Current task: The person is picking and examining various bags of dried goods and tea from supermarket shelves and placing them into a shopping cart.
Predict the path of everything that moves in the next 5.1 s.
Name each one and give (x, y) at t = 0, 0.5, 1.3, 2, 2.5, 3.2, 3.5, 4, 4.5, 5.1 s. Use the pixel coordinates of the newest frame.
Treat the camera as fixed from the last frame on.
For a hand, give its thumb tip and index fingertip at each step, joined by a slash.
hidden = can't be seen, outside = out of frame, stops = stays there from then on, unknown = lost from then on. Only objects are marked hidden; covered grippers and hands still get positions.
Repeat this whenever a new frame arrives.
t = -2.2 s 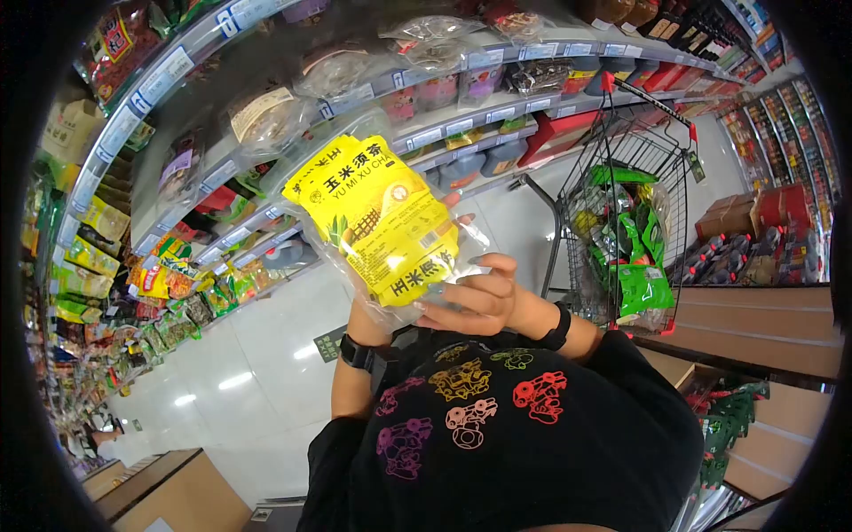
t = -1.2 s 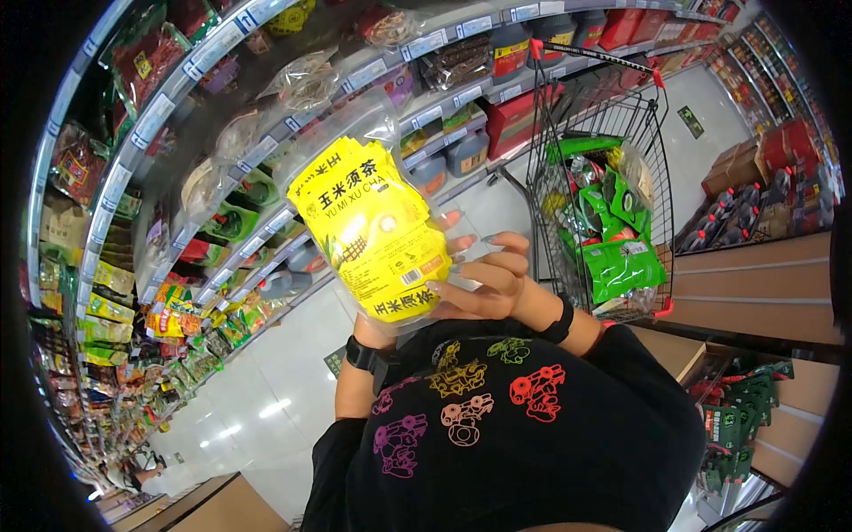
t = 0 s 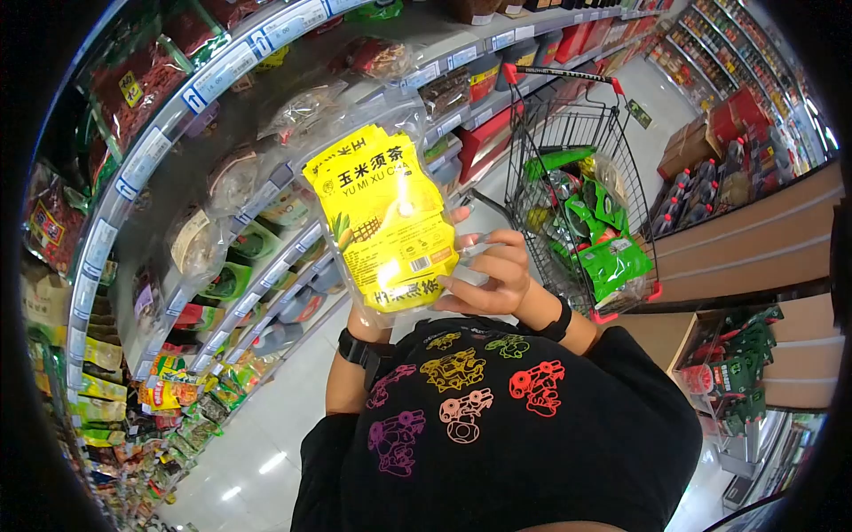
yellow corn silk tea bag: (379, 213) (394, 202) (402, 210) (386, 212) (399, 220) (532, 185) (556, 189) (597, 235) (612, 235) (606, 237)
left hand: (366, 214)/(431, 189) (378, 202)/(442, 182) (373, 207)/(446, 182) (339, 214)/(414, 183) (380, 210)/(430, 190) (570, 182)/(570, 184) (594, 192)/(578, 180) (614, 196)/(619, 179) (601, 175)/(600, 172) (572, 170)/(569, 162)
right hand: (440, 293)/(449, 284) (450, 282)/(455, 284) (456, 283)/(456, 282) (436, 293)/(422, 279) (459, 283)/(448, 253) (603, 233)/(616, 187) (617, 211)/(621, 197) (621, 226)/(627, 229) (641, 182)/(648, 181) (590, 159)/(594, 159)

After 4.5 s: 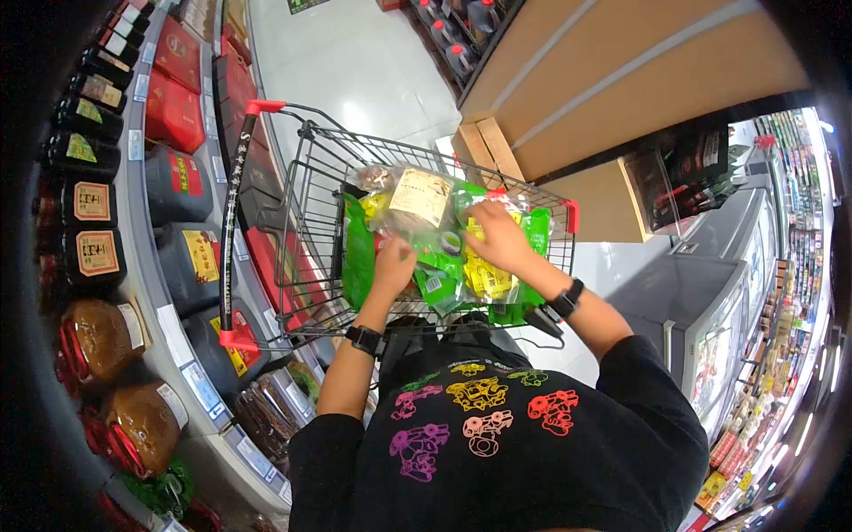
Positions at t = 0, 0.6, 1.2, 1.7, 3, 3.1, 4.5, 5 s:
yellow corn silk tea bag: (491, 259) (490, 273) (490, 273) (490, 273) (490, 273) (490, 273) (490, 273) (496, 279)
yellow corn silk tea bag: (375, 206) (356, 209) (350, 184) (428, 269) (676, 453) (677, 459) (612, 320) (522, 277)
left hand: (413, 254)/(408, 250) (381, 264)/(364, 251) (350, 224)/(380, 223) (371, 292)/(374, 241) (543, 447)/(597, 345) (543, 450)/(597, 352) (536, 287)/(551, 248) (486, 268)/(460, 262)
right hand: (469, 236)/(471, 214) (369, 216)/(369, 204) (377, 174)/(379, 176) (528, 301)/(505, 264) (592, 412)/(595, 451) (588, 417)/(593, 454) (585, 322)/(612, 307) (515, 323)/(529, 280)

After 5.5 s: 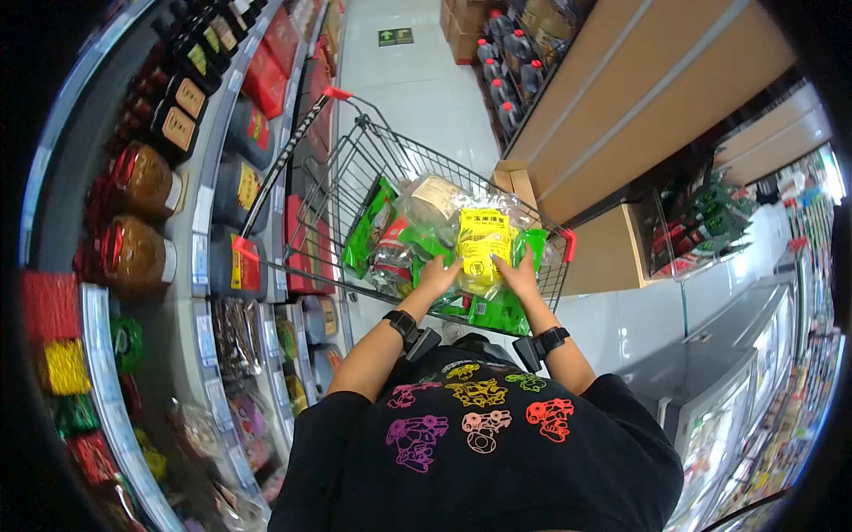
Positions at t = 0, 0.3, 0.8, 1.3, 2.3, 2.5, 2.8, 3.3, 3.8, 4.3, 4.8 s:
yellow corn silk tea bag: (483, 279) (485, 281) (536, 276) (530, 283) (511, 290) stops
yellow corn silk tea bag: (485, 243) (493, 245) (551, 243) (546, 251) (514, 249) stops
red-label ginger tea bag: hidden hidden hidden hidden (541, 255) (544, 251) (553, 233) (571, 237) (582, 264) (527, 249) (511, 261)
large green bag: (510, 290) (510, 290) (510, 290) (510, 290) (510, 290) (510, 290) (547, 272) (526, 262) (521, 284) stops
left hand: (461, 261)/(441, 257) (473, 264)/(443, 264) (532, 281)/(500, 260) (521, 285)/(493, 264) (465, 273)/(435, 263) (466, 279)/(443, 247) (526, 300)/(544, 275) (532, 316)/(533, 308) (533, 247)/(544, 268) (515, 258)/(526, 272) (495, 272)/(512, 285)
right hand: (496, 260)/(528, 244) (502, 269)/(516, 261) (548, 283)/(552, 268) (544, 289)/(543, 274) (536, 258)/(531, 266) (535, 257)/(532, 260) (550, 239)/(544, 240) (577, 247)/(571, 247) (588, 281)/(581, 281) (505, 320)/(502, 318) (502, 309)/(504, 310)

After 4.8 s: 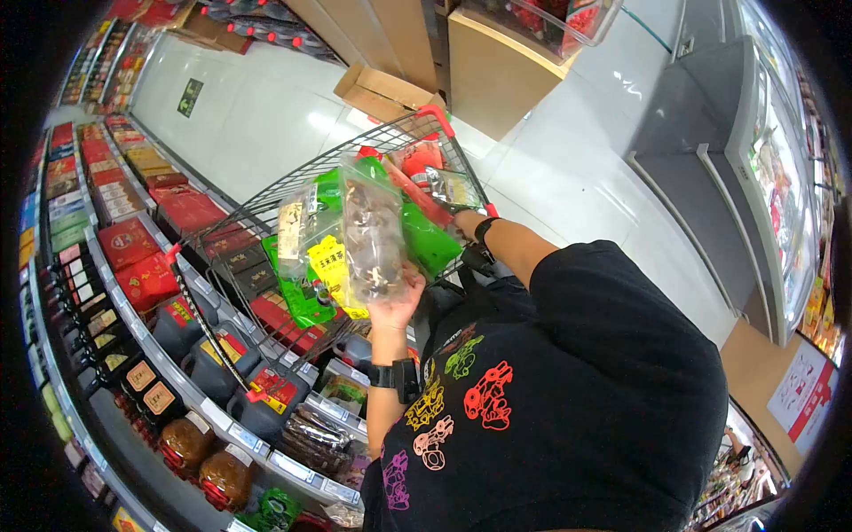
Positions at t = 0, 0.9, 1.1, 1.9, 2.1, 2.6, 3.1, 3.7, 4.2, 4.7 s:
red-label ginger tea bag: (373, 235) (370, 246) (359, 248) (306, 252) (299, 248) (299, 240) (316, 237) (325, 235) (338, 214) (324, 221)
clear bag with pinkish label: hidden hidden hidden (455, 191) (451, 193) (398, 158) (426, 202) hidden hidden hidden
left hand: (365, 269)/(401, 249) (364, 279)/(398, 258) (357, 285)/(389, 261) (310, 272)/(330, 255) (304, 270)/(329, 251) (300, 264)/(327, 244) (301, 272)/(320, 244) (365, 310)/(300, 282) outside outside
right hand: (449, 227)/(454, 221) (456, 220)/(454, 217) (449, 223)/(448, 218) (451, 217)/(455, 218) (444, 213)/(450, 212) (431, 200)/(433, 191) (449, 257)/(449, 247) (408, 280)/(381, 175) (413, 258)/(387, 160) (400, 265)/(374, 169)

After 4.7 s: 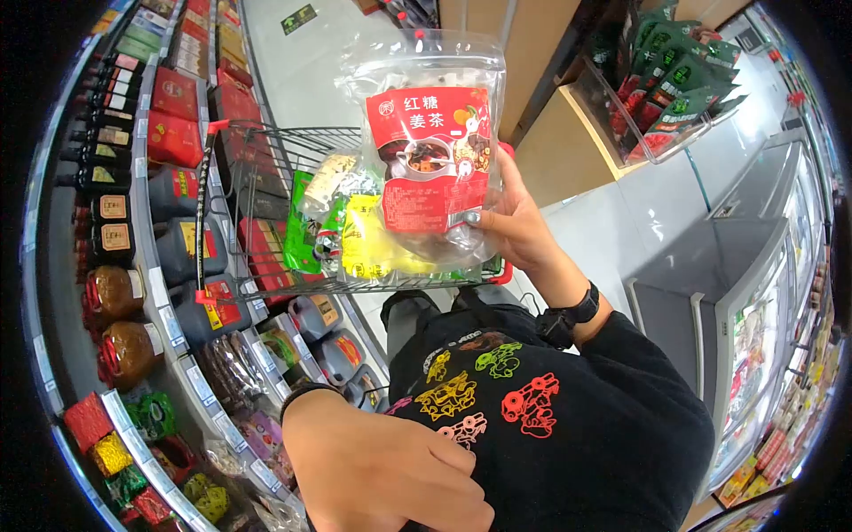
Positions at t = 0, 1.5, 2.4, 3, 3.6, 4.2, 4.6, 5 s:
red-label ginger tea bag: (430, 154) outside outside outside outside outside outside (397, 438)
left hand: outside outside outside outside outside outside outside (359, 458)/(353, 448)
right hand: (473, 216)/(482, 146) outside outside/(327, 525) outside outside outside outside (439, 468)/(423, 431)

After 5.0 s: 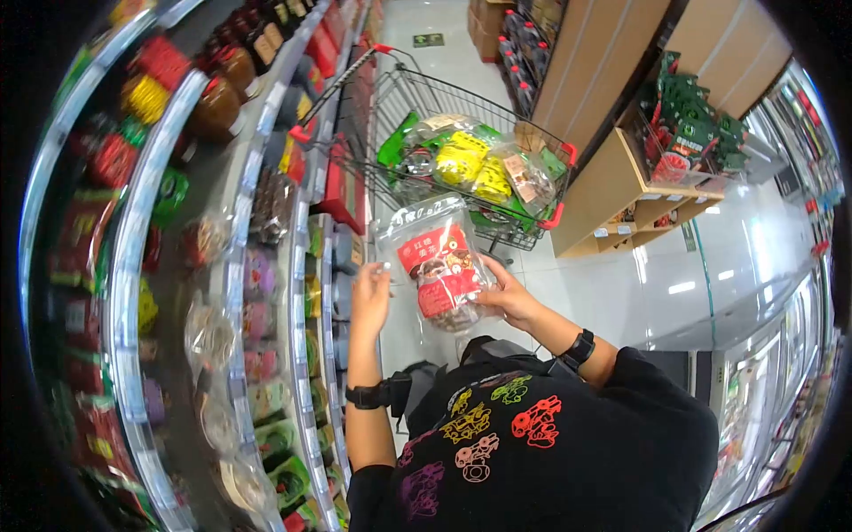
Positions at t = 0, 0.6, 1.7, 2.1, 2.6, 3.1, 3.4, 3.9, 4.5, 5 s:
red-label ginger tea bag: (439, 267) (443, 155) (405, 151) stops
clear bag with cream label: (439, 128) (439, 128) (439, 128) (442, 126) (442, 137) (456, 99) (440, 57) (480, 134) (461, 181) (374, 202)
left hand: (385, 274)/(381, 268) (425, 153)/(423, 165) (407, 116)/(406, 121) (418, 102)/(415, 102) (432, 120)/(418, 125) (439, 83)/(435, 81) (427, 45)/(418, 49) (477, 121)/(469, 122) (460, 169)/(454, 176) (364, 206)/(362, 218)
right hand: (477, 299)/(475, 257) (454, 157)/(469, 144) (409, 131)/(406, 148) (432, 116)/(436, 124) (433, 122)/(448, 137) (435, 110)/(448, 112) (463, 78)/(469, 71) (534, 166)/(541, 159) (551, 136)/(551, 127) (420, 181)/(411, 167)

